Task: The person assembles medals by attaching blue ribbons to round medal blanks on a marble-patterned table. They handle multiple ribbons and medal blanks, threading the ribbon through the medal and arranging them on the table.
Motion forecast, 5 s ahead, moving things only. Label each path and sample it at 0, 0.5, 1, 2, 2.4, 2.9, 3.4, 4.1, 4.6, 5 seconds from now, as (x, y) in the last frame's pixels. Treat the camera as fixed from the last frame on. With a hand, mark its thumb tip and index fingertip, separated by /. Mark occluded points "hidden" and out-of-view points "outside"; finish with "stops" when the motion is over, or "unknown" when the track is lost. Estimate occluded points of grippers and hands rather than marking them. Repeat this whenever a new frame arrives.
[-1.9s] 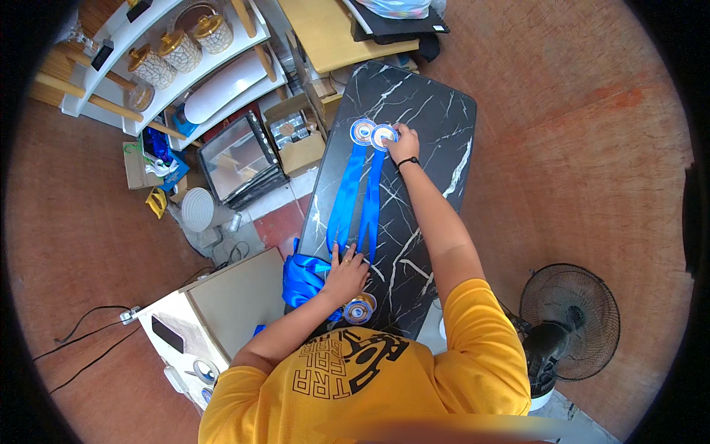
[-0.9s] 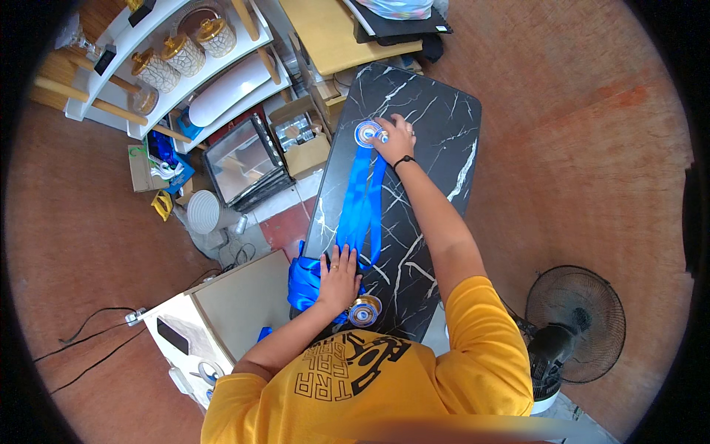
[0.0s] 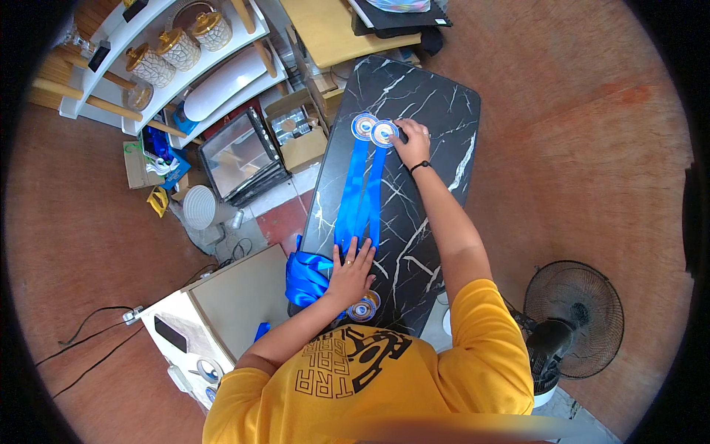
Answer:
left hand: (372, 278)/(372, 249) (373, 282)/(372, 257) (368, 268)/(356, 240) (370, 279)/(364, 258) (366, 279)/(365, 254) (365, 272)/(360, 244) unknown
right hand: (391, 136)/(396, 122) (386, 141)/(388, 125) (377, 145)/(384, 123) (379, 142)/(383, 125) (378, 141)/(383, 125) (369, 142)/(370, 124) (363, 139)/(366, 122) (380, 139)/(384, 122) (381, 137)/(386, 120) (389, 149)/(392, 132)

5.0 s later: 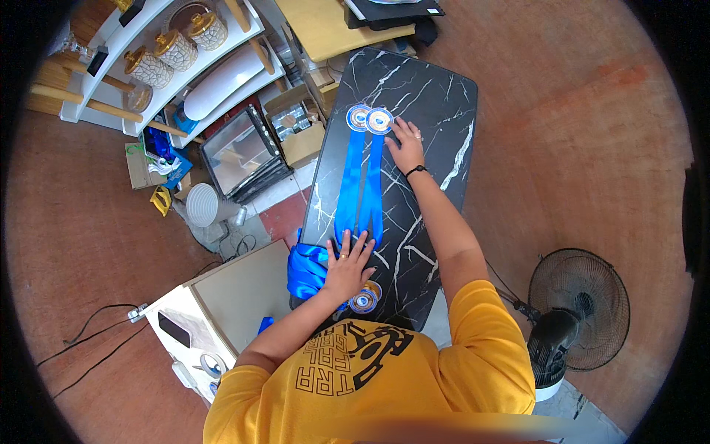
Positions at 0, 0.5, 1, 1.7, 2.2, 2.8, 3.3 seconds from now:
round medal with blue ribbon: (379, 120) (378, 120) (375, 120) hidden hidden (364, 121) (365, 121)
left hand: (372, 271)/(369, 242) (374, 272)/(367, 251) (373, 273)/(366, 249) (361, 269)/(347, 251) (360, 270)/(346, 253) (375, 261)/(367, 233) (374, 264)/(364, 236)
right hand: (386, 139)/(389, 122) (380, 143)/(383, 125) (363, 140)/(363, 118) unknown

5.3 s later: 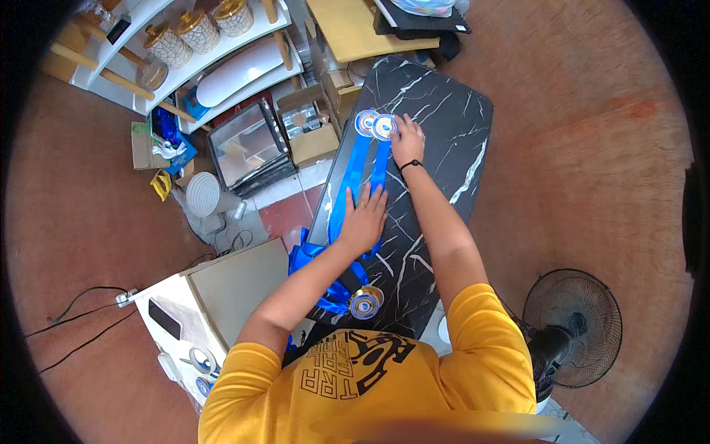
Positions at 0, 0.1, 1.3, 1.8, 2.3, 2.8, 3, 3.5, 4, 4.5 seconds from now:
left hand: (383, 231)/(382, 207) (387, 196)/(387, 173) (381, 176)/(382, 151) (353, 213)/(351, 186) (356, 260)/(353, 245) (339, 255)/(329, 229) (338, 253)/(329, 232) (332, 251)/(320, 238) (331, 258)/(330, 229) (360, 267)/(358, 242)
right hand: (395, 130)/(397, 115) (391, 133)/(394, 117) (390, 137)/(391, 120) (394, 186)/(396, 180) (388, 234)/(389, 226) (376, 243)/(375, 234) (365, 246)/(367, 235) (352, 257)/(352, 246) (348, 259)/(346, 247) (379, 169)/(388, 146)

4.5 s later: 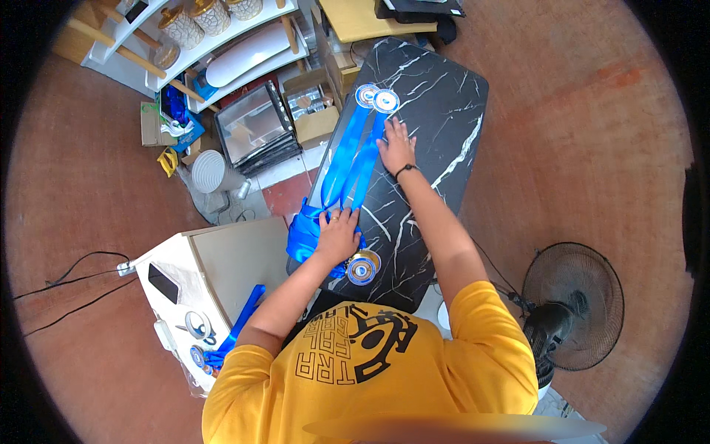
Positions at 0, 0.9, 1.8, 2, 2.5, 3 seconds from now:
round bronze medal: (363, 268) (363, 268) (360, 267) (361, 263) (358, 281) (382, 391)
left hand: (358, 236)/(356, 210) (364, 244)/(363, 217) (323, 252)/(318, 239) (325, 255)/(320, 240) (336, 280)/(334, 258) (360, 360)/(386, 378)
right hand: (379, 143)/(387, 122) (376, 124)/(384, 103) (361, 266)/(364, 251) (361, 260)/(367, 249) (359, 276)/(367, 269) (401, 357)/(388, 337)

